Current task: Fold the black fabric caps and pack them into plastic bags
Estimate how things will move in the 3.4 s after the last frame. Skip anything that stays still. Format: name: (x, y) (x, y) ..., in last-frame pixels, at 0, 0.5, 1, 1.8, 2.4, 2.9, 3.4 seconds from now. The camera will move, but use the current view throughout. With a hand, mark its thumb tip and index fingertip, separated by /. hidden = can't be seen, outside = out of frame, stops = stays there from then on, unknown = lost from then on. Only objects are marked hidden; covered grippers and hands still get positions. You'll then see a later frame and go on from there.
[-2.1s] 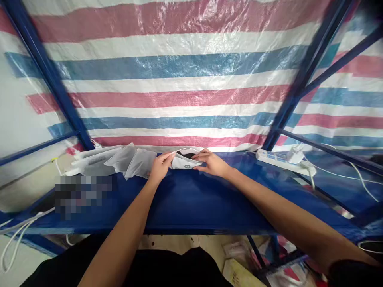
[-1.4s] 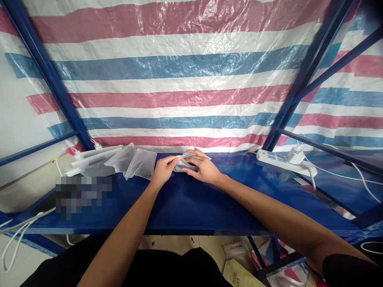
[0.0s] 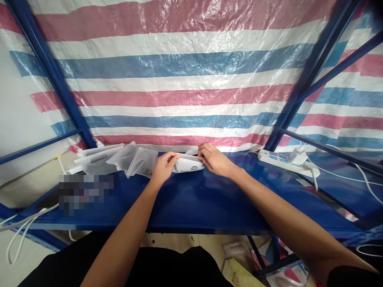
frosted plastic bag with logo: (189, 163) (188, 162) (188, 166) (190, 163) (188, 161) (177, 158) (161, 160)
left hand: (180, 156)/(180, 158) (175, 151)/(175, 155) (181, 160)/(179, 155) (178, 165)/(181, 162) (175, 161)/(176, 155) (166, 154)/(167, 156) (149, 159)/(148, 166)
right hand: (200, 157)/(197, 159) (205, 156)/(201, 157) (203, 162)/(202, 156) (200, 168)/(197, 163) (200, 163)/(197, 157) (200, 162)/(201, 149) (198, 166)/(197, 155)

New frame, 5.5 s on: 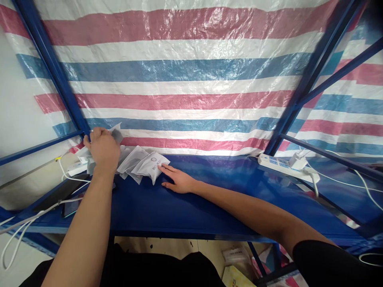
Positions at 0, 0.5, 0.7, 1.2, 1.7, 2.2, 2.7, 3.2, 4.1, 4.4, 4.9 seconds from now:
frosted plastic bag with small label: (111, 142) (161, 137) (179, 152) (187, 164) (190, 165) (189, 165) (187, 162) (185, 161) stops
black fabric cap with orange logo: hidden hidden hidden hidden hidden hidden hidden hidden (187, 163) (183, 163) (194, 169)
left hand: (114, 138)/(117, 135) (155, 136)/(164, 134) (172, 149)/(180, 151) (179, 161)/(178, 154) (187, 169)/(182, 172) (186, 171)/(189, 172) (174, 158)/(175, 159) (170, 157)/(174, 156) (178, 163)/(180, 163) (174, 161)/(179, 158) (188, 172)/(199, 160)
right hand: (162, 186)/(158, 166) (171, 167)/(174, 152) (189, 158)/(195, 140) (204, 158)/(202, 159) (188, 175)/(184, 172) (190, 173)/(187, 172) (204, 159)/(202, 160) (206, 159)/(206, 160) (203, 162)/(202, 162) (201, 165)/(198, 164) (192, 173)/(188, 162)

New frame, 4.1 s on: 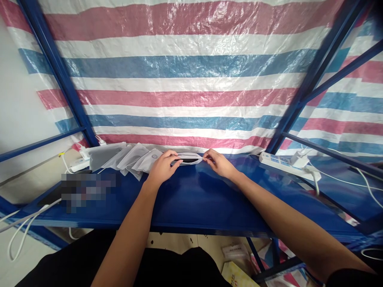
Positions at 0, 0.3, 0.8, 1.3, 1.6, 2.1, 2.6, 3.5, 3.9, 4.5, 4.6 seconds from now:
frosted plastic bag with small label: (189, 159) (187, 160) (186, 160) (198, 159) (195, 158) (193, 157) (182, 160) (192, 171) (190, 174) (180, 177) (180, 177)
black fabric cap with orange logo: (189, 160) (186, 160) (196, 166) (199, 160) (198, 158) (203, 155) (219, 150) (210, 151) (211, 150) (210, 169) (211, 169)
left hand: (180, 160)/(182, 160) (176, 158)/(181, 155) (191, 169)/(201, 157) (185, 155)/(186, 165) (181, 153)/(179, 165) (178, 152)/(180, 159) (173, 153)/(171, 150) (193, 174)/(187, 168) (187, 172)/(188, 166) (182, 166)/(180, 166) (184, 166)/(182, 165)
right hand: (205, 159)/(204, 159) (203, 162)/(200, 161) (193, 170)/(190, 159) (196, 164)/(192, 155) (196, 161)/(194, 160) (201, 156)/(198, 157) (219, 149)/(217, 147) (210, 149)/(208, 149) (209, 149)/(210, 148) (213, 156)/(214, 156) (211, 158)/(211, 155)

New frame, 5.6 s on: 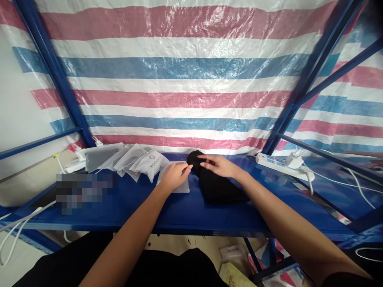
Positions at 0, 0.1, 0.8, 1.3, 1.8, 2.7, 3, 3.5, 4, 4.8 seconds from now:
frosted plastic bag with logo: (150, 163) (150, 163) (150, 163) (150, 163) (150, 163) (155, 160) (170, 151) (189, 163) (189, 165) (187, 162)
black fabric cap with orange logo: (217, 182) (217, 182) (225, 178) (225, 180) (224, 178) (228, 181) stops
left hand: (192, 166)/(189, 175) (190, 166)/(186, 175) (185, 165)/(184, 172) (186, 173)/(186, 167) (187, 172)/(184, 165) (159, 160)/(156, 150) (168, 158)/(175, 152) (190, 169)/(194, 163) (190, 166)/(189, 167) (170, 157)/(173, 156)
right hand: (202, 165)/(198, 158) (199, 170)/(194, 161) (243, 151)/(245, 155) (206, 167)/(203, 154) (200, 167)/(204, 158) (201, 166)/(204, 158) (199, 167)/(200, 154) (199, 164)/(196, 155) (198, 166)/(195, 165) (204, 157)/(204, 158)

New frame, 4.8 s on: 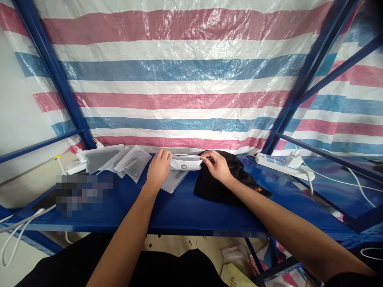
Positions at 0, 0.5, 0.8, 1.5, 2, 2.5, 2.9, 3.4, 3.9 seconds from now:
frosted plastic bag with logo: (186, 163) (187, 164) (186, 163) (190, 165) (198, 156) (187, 157) (168, 159) (174, 175) (173, 175)
black fabric cap: hidden hidden hidden (196, 164) (201, 157) (207, 159) (209, 155) (218, 179) (225, 182)
left hand: (169, 157)/(172, 157) (171, 158)/(173, 157) (167, 157)/(170, 158) (181, 162)/(187, 159) (184, 158)/(183, 156) (177, 153)/(176, 162) (159, 153)/(158, 157) (174, 166)/(175, 161) (180, 172)/(177, 165)
right hand: (203, 158)/(203, 158) (204, 157)/(203, 158) (205, 155)/(205, 157) (193, 172)/(192, 158) (199, 163)/(197, 162) (207, 154)/(207, 157) (222, 146)/(217, 147) (218, 151)/(216, 157) (238, 191)/(218, 175)

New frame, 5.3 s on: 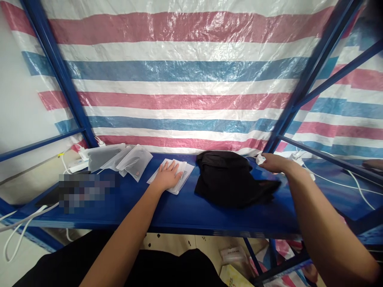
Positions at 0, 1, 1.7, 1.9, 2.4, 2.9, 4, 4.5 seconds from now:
frosted plastic bag with logo: (176, 175) (176, 175) (175, 177) (174, 176) (167, 175) (160, 175) stops
frosted plastic bag with cap inside: (136, 161) (136, 161) (136, 161) (136, 161) (136, 161) (136, 161) (141, 153) (172, 161)
left hand: (182, 172)/(178, 164) (183, 172)/(178, 164) (184, 173)/(178, 164) (183, 173)/(178, 164) (183, 171)/(177, 164) (180, 172)/(176, 164) (133, 154)/(138, 148) (160, 158)/(168, 156)
right hand: (253, 161)/(255, 160) (209, 153)/(207, 151) (180, 162)/(175, 159) (185, 161)/(181, 157) (186, 163)/(179, 153) (185, 162)/(179, 157) (182, 163)/(177, 159) (180, 159)/(179, 156)

